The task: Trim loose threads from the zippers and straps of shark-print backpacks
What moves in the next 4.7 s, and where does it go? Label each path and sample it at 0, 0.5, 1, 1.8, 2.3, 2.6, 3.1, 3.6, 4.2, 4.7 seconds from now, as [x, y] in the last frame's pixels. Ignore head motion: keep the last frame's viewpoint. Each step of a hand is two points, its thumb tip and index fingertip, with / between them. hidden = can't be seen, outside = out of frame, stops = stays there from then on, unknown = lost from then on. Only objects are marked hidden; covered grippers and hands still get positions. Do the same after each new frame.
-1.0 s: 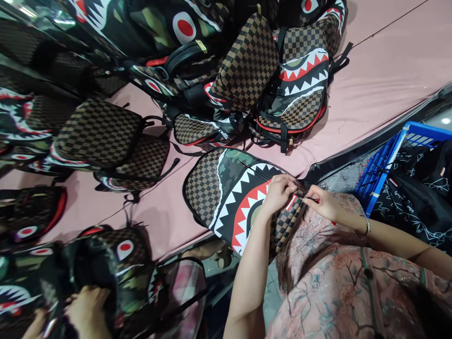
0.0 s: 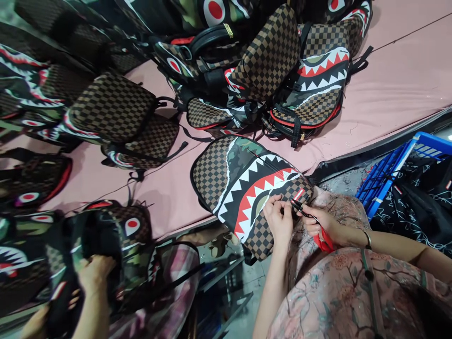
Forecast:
red-handled thread snips: [315, 227] [326, 203] [316, 181] hidden hidden hidden hidden hidden hidden hidden
left hand: [287, 203]/[289, 208] [300, 221]/[303, 223] [302, 232]/[305, 223] [297, 230]/[301, 223] [296, 231]/[301, 224] [297, 231]/[302, 225] [308, 233]/[309, 219] [302, 232]/[306, 224] stops
right hand: [302, 205]/[301, 215] [317, 198]/[315, 194] [314, 184]/[308, 183] [309, 187]/[305, 187] [304, 193]/[300, 193] [306, 198]/[300, 198] [314, 183]/[311, 182] [311, 181]/[310, 180] [306, 186]/[304, 186] [301, 190]/[299, 190]

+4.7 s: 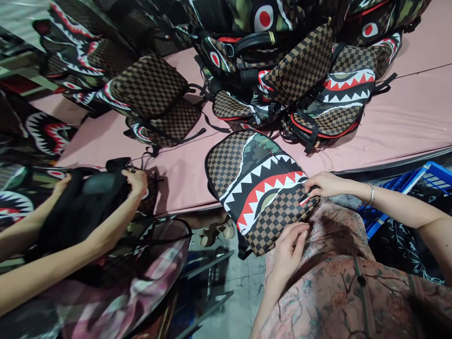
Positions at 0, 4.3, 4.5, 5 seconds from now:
checkered shark-print backpack: [260, 191] [265, 206] [272, 199] [277, 192]
red-handled thread snips: hidden [279, 226] [284, 221] [267, 227]
right hand: [310, 195]/[307, 194] [276, 222]/[265, 227] [284, 214]/[272, 216] [266, 231]/[266, 226]

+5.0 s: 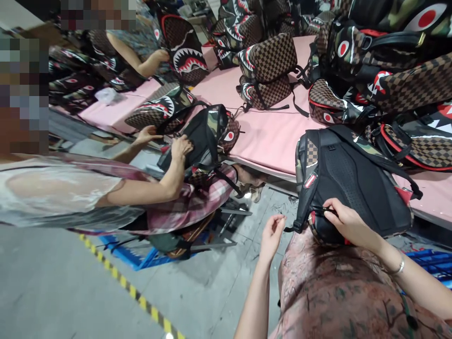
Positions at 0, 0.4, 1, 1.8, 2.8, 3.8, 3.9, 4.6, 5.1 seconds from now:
checkered shark-print backpack: [350, 186] [352, 183] [353, 183] [354, 184] [360, 189] [356, 188] stops
red-handled thread snips: [328, 211] [326, 223] [319, 225] [317, 224] [326, 200] [313, 197] [312, 197] [314, 197] [323, 197]
left hand: [285, 222]/[286, 220] [303, 219]/[302, 219] [292, 215]/[295, 217] [292, 217]/[295, 221] [299, 206]/[300, 205] [299, 208]/[301, 206] [299, 208]/[301, 207] [305, 208]/[297, 199] [303, 206]/[299, 196]
right hand: [326, 214]/[325, 210] [320, 222]/[323, 224] [315, 225]/[316, 223] [314, 222]/[316, 222] [310, 178]/[310, 177] [313, 197]/[310, 196] [311, 196]/[309, 197] [309, 198]/[303, 202] [313, 199]/[315, 199]

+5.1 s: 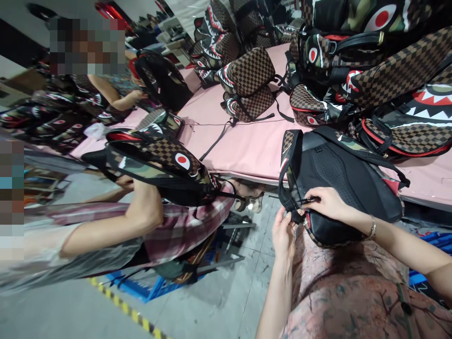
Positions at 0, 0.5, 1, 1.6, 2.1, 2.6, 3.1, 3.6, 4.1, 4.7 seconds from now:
red-handled thread snips: [312, 201] [323, 212] [310, 213] [311, 215] [307, 212] [333, 222] [338, 218] [334, 217] [328, 217] [342, 207]
left hand: [294, 213]/[290, 203] [294, 215]/[289, 206] [296, 217]/[293, 209] [293, 216]/[291, 210] [306, 232]/[296, 214] [244, 246]/[241, 223] [318, 229]/[307, 200] [319, 228]/[308, 200] [323, 227]/[312, 200] [312, 216]/[318, 222]
right hand: [303, 204]/[306, 204] [310, 202]/[316, 213] [296, 215]/[298, 214] [305, 215]/[298, 210] [308, 214]/[302, 207] [322, 215]/[326, 215] [332, 223]/[329, 216] [331, 221]/[327, 215] [328, 219]/[326, 218] [335, 207]/[332, 205]

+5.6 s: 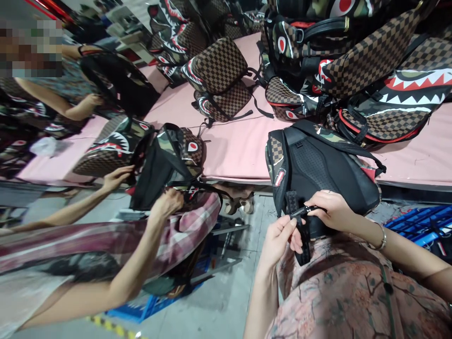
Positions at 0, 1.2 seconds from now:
red-handled thread snips: [309, 210] [294, 212]
left hand: [299, 220]/[306, 222] [257, 208]/[259, 208]
right hand: [309, 210]/[307, 210] [280, 208]/[276, 207]

